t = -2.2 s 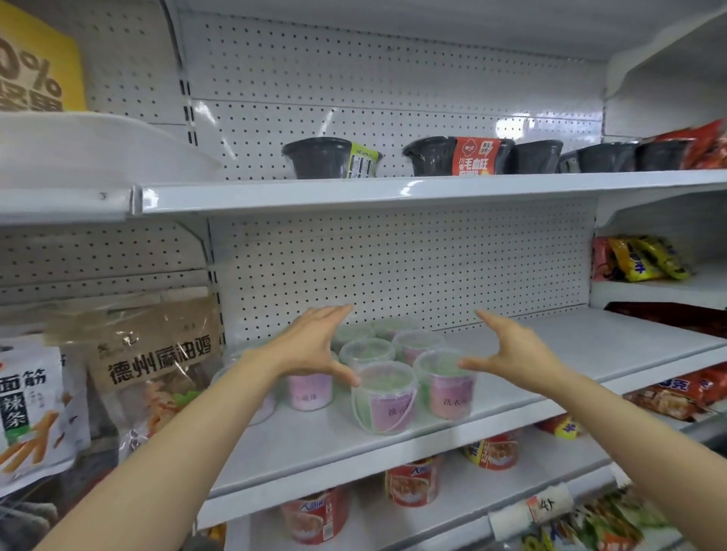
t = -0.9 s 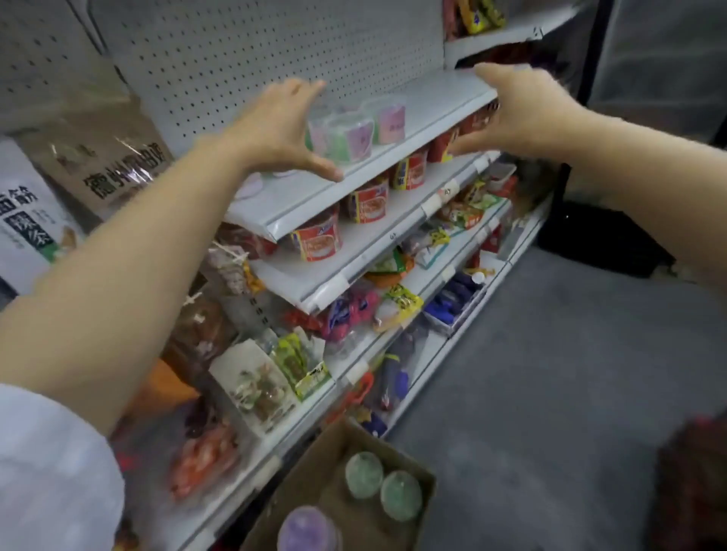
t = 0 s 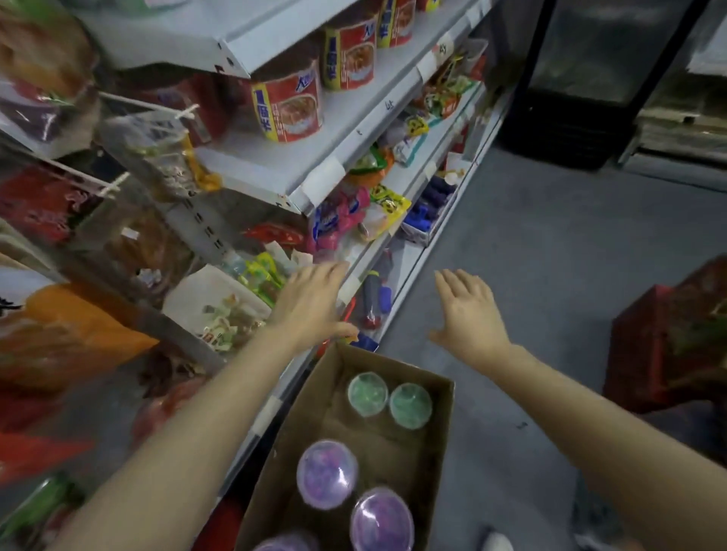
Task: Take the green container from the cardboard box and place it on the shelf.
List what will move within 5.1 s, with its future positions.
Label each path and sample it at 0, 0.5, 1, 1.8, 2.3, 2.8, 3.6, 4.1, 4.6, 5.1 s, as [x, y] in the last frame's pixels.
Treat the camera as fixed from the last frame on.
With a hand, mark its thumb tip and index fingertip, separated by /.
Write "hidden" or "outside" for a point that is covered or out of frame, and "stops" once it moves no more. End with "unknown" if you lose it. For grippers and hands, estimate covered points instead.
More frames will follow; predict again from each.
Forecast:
clear tub of green pods: [367, 394] [367, 394] [369, 394] [366, 400] [358, 400] [328, 355] [201, 181] outside outside outside
clear tub of green pods: [410, 406] [410, 406] [410, 406] [411, 407] [404, 410] [400, 380] [381, 207] outside outside outside
left hand: [362, 330]/[347, 261] [353, 405]/[347, 370] [365, 394]/[358, 371] [357, 381]/[359, 377] [345, 383]/[352, 378] [303, 358]/[310, 344] [135, 184]/[152, 161] outside outside outside
right hand: [423, 328]/[439, 266] [407, 470]/[421, 428] [377, 410]/[382, 423] [400, 422]/[401, 424] [402, 427]/[410, 429] [417, 396]/[425, 397] [433, 184]/[450, 181] outside outside outside

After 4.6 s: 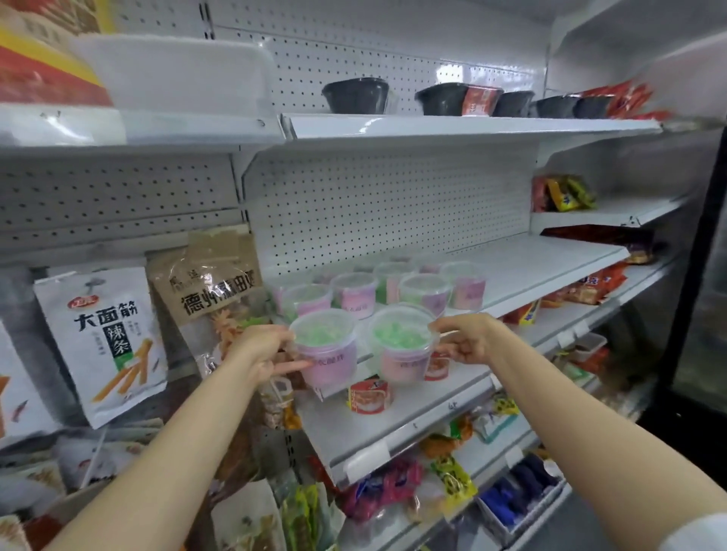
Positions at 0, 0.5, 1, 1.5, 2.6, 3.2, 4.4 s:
clear tub of green pods: [324, 348] [321, 333] [321, 334] [324, 333] [322, 332] [321, 334] [329, 345]
clear tub of green pods: [402, 342] [382, 318] stops
left hand: [298, 345]/[299, 336] [299, 329]/[298, 324] [300, 328]/[296, 324] [314, 320]/[300, 320] [349, 348]/[304, 331] [347, 349]/[301, 332] [334, 331]/[274, 277]
right hand: [425, 332]/[430, 332] [405, 308]/[408, 310] [400, 298]/[406, 306] [401, 327]/[406, 317] [384, 332]/[398, 302] [387, 332]/[400, 300] [415, 317]/[425, 277]

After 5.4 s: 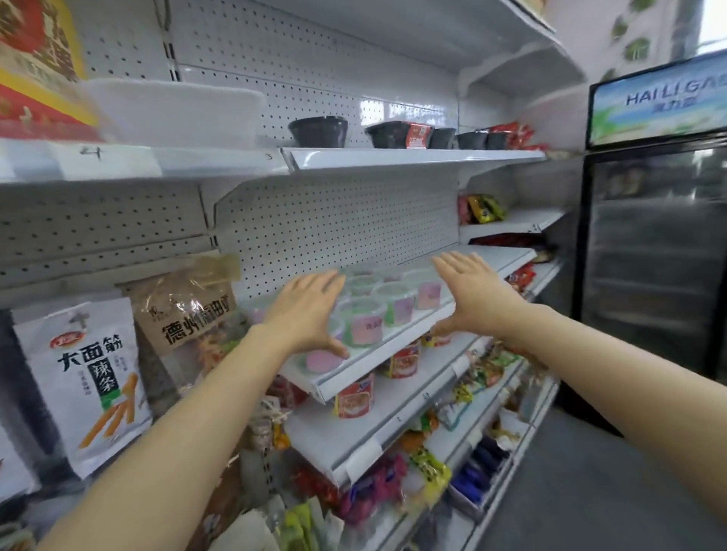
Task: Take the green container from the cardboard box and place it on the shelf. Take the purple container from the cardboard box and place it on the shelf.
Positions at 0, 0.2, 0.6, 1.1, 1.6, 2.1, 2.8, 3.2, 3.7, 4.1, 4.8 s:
clear tub of purple pods: hidden hidden outside outside outside outside outside outside outside outside [496, 393]
clear tub of purple pods: hidden hidden outside outside outside outside outside outside outside outside [582, 412]
left hand: [355, 354]/[345, 268] [359, 374]/[352, 279] [335, 506]/[336, 383] outside outside outside outside outside outside outside [465, 380]/[466, 377]
right hand: [426, 327]/[434, 252] [449, 356]/[461, 270] [465, 506]/[484, 394] outside outside outside outside outside outside outside [631, 424]/[610, 400]

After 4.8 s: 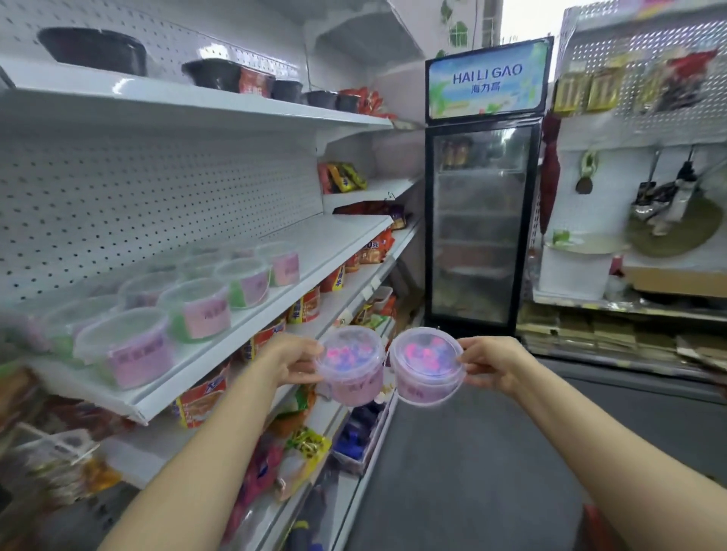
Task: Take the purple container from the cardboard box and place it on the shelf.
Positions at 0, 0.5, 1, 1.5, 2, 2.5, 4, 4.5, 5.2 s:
clear tub of purple pods: [351, 364] [379, 288] [375, 248] [331, 234] [309, 237] [314, 232] [243, 243] stops
clear tub of purple pods: [426, 365] [427, 294] [407, 251] [354, 235] [327, 235] [318, 234] [269, 234] stops
left hand: [323, 356]/[324, 352] [353, 287]/[356, 282] [351, 249]/[351, 247] [307, 235]/[310, 232] [284, 236]/[289, 232] [319, 232]/[289, 240] [252, 249]/[229, 249] stops
right hand: [462, 366]/[447, 348] [450, 291]/[443, 283] [422, 245]/[416, 240] [366, 225]/[360, 221] [337, 222]/[327, 220] [335, 232]/[327, 228] [274, 236]/[277, 226] stops

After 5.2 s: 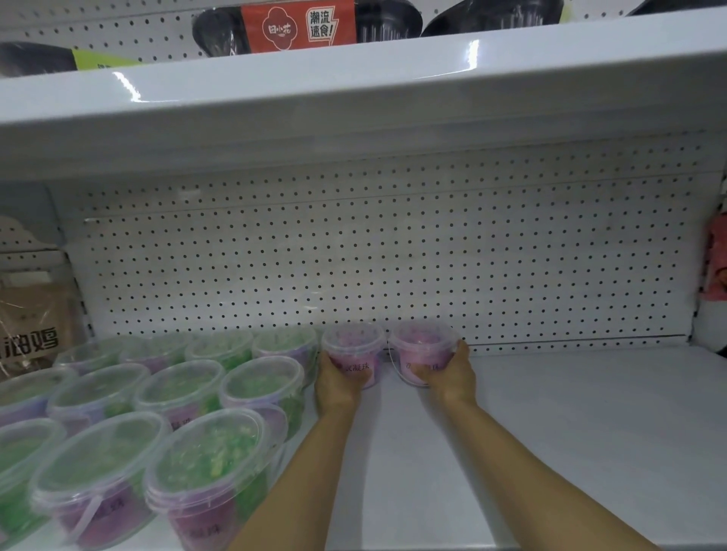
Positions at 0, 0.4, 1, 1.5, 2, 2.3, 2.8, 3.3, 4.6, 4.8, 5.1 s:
left hand: [370, 371]/[337, 347] [370, 368]/[342, 362] [406, 445]/[394, 347] [389, 437]/[399, 319] [363, 513]/[389, 347] outside/[302, 437] outside unknown
right hand: [414, 367]/[455, 342] [422, 376]/[469, 338] [482, 421]/[500, 332] [484, 449]/[526, 320] outside/[565, 422] outside unknown

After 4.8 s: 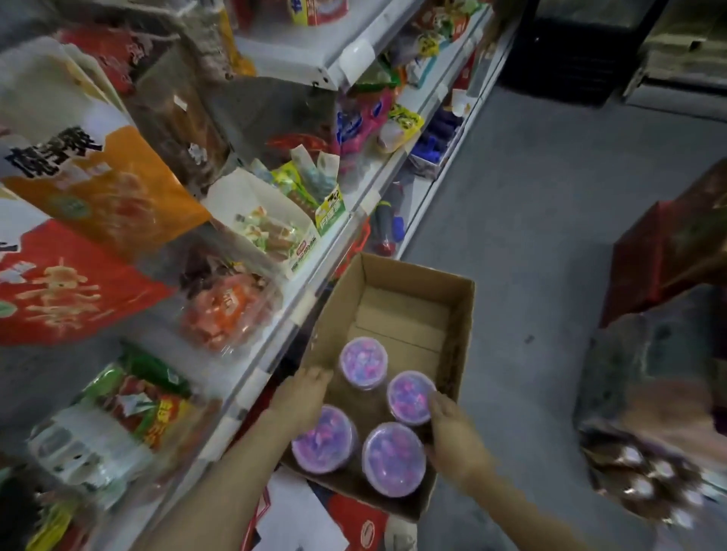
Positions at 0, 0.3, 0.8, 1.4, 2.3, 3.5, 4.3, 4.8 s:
clear tub of purple pods: [323, 440] [323, 440] [324, 438] [344, 393] [589, 72] outside outside outside
clear tub of purple pods: [394, 459] [394, 459] [390, 459] [418, 420] [675, 94] outside outside outside
left hand: [315, 403]/[328, 370] [310, 420]/[330, 395] [320, 404]/[334, 403] [331, 379]/[342, 366] [488, 81]/[516, 65] outside outside outside
right hand: [423, 435]/[432, 382] [401, 535]/[417, 465] [416, 481]/[420, 430] [438, 423]/[433, 391] outside outside outside outside

